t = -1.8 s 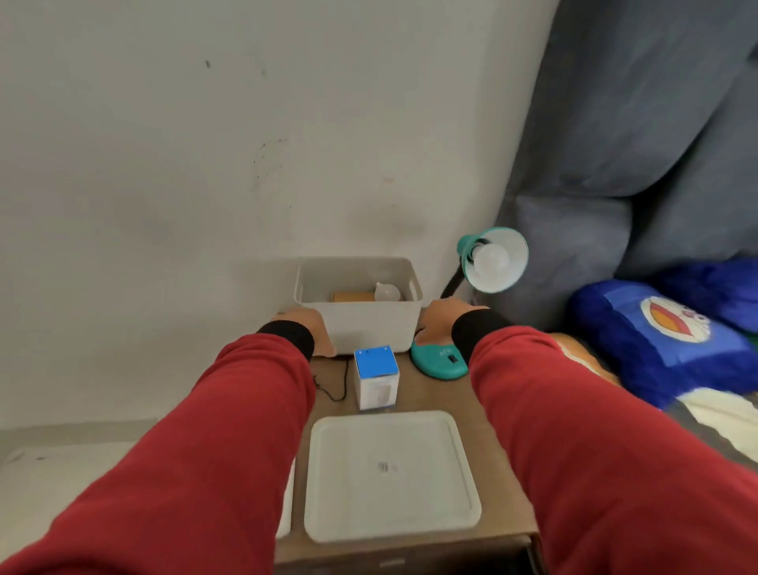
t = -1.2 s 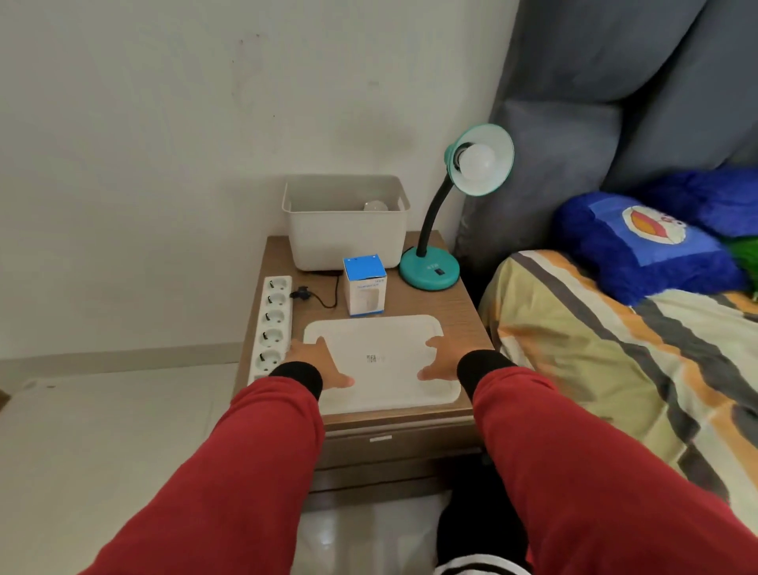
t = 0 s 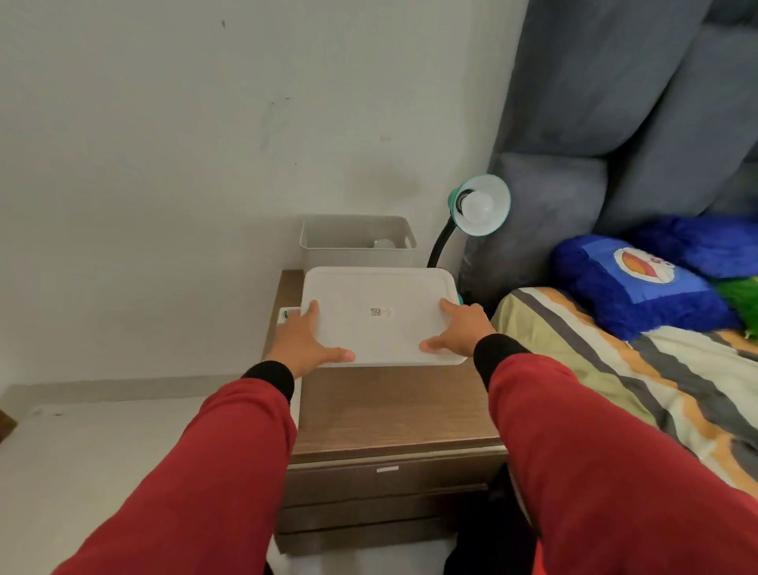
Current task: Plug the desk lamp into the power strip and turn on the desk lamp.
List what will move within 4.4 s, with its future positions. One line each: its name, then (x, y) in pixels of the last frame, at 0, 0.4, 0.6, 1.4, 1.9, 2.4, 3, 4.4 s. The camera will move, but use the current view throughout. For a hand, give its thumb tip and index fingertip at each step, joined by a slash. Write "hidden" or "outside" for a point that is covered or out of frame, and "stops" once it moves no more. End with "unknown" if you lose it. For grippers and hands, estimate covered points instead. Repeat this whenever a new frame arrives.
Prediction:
white plastic storage box lid: (380, 314) (361, 231) (358, 220) (354, 228) stops
left hand: (357, 355)/(312, 299) (337, 265)/(298, 220) (340, 248)/(303, 210) (340, 240)/(306, 221) (339, 236)/(308, 219) (338, 239)/(306, 223) (304, 250)/(283, 246) (291, 358)/(277, 332)
right hand: (417, 345)/(442, 306) (390, 257)/(417, 231) (384, 239)/(411, 216) (380, 238)/(401, 236) (379, 236)/(399, 235) (379, 236)/(401, 227) (393, 242)/(403, 240) (311, 333)/(308, 323)

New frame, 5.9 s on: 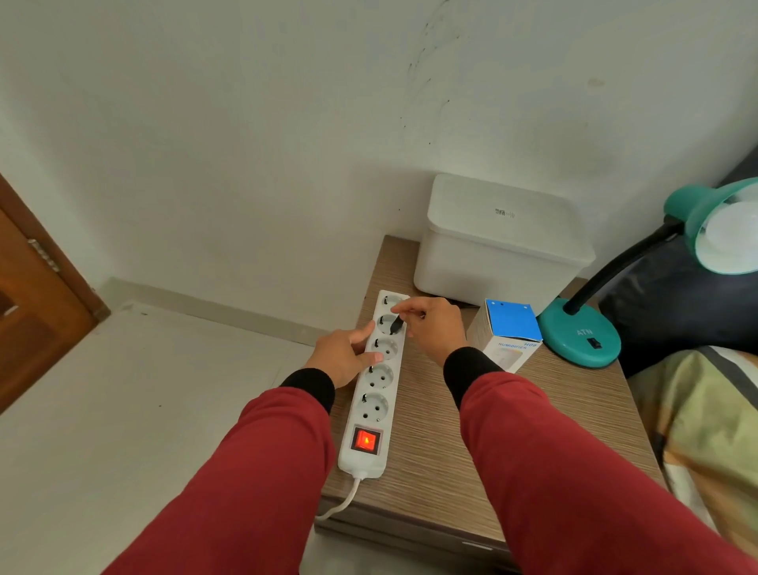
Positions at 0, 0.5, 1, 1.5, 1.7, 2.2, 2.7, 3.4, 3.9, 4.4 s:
left hand: (382, 356)/(373, 322) (381, 356)/(372, 323) (381, 356)/(374, 321) (381, 355)/(374, 320) (381, 355)/(375, 321) (382, 355)/(372, 321) (393, 319)/(366, 303) (610, 308)/(566, 286) (585, 350)/(570, 317) (576, 362)/(563, 322)
right hand: (406, 312)/(396, 309) (403, 311)/(400, 305) (391, 317)/(387, 312) (384, 316)/(381, 311) (385, 317)/(381, 313) (388, 325)/(390, 297) (458, 318)/(474, 307) (666, 334)/(677, 320) (615, 354)/(603, 325) (598, 366)/(596, 333)

